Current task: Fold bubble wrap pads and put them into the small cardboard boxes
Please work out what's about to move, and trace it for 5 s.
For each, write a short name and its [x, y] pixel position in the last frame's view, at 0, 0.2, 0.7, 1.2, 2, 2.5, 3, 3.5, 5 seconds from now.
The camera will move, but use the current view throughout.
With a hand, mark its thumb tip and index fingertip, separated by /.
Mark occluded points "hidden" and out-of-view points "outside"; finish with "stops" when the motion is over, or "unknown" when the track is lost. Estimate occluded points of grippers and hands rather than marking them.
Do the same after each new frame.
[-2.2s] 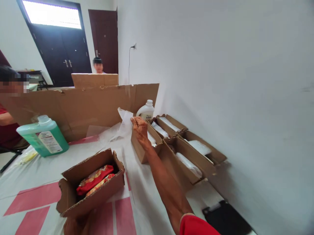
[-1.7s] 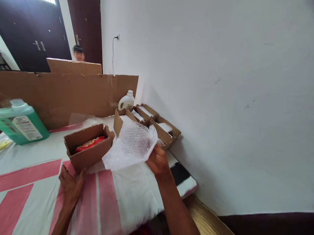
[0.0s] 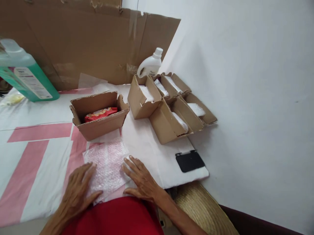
clear bubble wrap sheet: [106, 171] [108, 167] [107, 169] [99, 166] [119, 178] [111, 168] [102, 159] [105, 154] [109, 167]
left hand: [100, 187]/[96, 167] [106, 192]/[106, 178] [94, 178]/[91, 184] [77, 160]/[77, 166] [107, 168]/[107, 166] unknown
right hand: [123, 188]/[123, 166] [123, 179]/[122, 176] [125, 175]/[128, 168] [133, 148]/[137, 156] [126, 168]/[123, 156] [132, 152]/[136, 148] [107, 169]/[111, 170] [129, 154]/[131, 156] [127, 186]/[127, 170]

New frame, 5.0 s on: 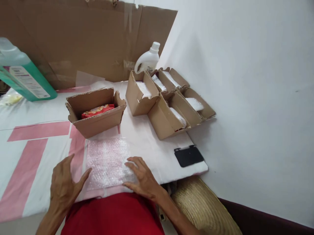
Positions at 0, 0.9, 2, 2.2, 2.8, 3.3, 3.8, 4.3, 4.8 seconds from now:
clear bubble wrap sheet: [107, 163] [111, 156] [109, 153] [108, 155] [114, 151] [125, 159] [125, 159] [122, 158] [122, 169]
left hand: [91, 170]/[81, 157] [97, 158]/[94, 164] [113, 165]/[112, 149] [103, 168]/[95, 149] [104, 173]/[105, 161] [118, 162]/[115, 165] [120, 155]/[117, 146] [121, 165]/[117, 147] [120, 162]/[117, 162]
right hand: [125, 180]/[125, 165] [123, 148]/[124, 152] [106, 169]/[111, 147] [115, 162]/[118, 144] [108, 164]/[105, 162] [131, 165]/[129, 168] [135, 159]/[138, 153] [123, 165]/[131, 148] [124, 163]/[127, 158]

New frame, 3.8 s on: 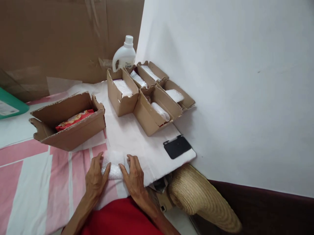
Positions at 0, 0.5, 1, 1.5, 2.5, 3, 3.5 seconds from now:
clear bubble wrap sheet: [114, 166] [111, 165] [111, 178] [53, 105] [76, 120] [68, 141] [73, 154]
small cardboard box with red snack packets: [70, 122] [70, 122] [70, 122] [70, 122] [73, 126] [71, 147] [68, 162]
left hand: [108, 163]/[103, 154] [111, 173]/[103, 156] [107, 172]/[105, 171] [31, 99]/[32, 90] [33, 145]/[46, 135] [36, 146]/[34, 142] [58, 152]/[46, 141]
right hand: [123, 164]/[126, 157] [112, 172]/[118, 153] [112, 172]/[115, 165] [57, 104]/[66, 102] [110, 106]/[102, 108] unknown

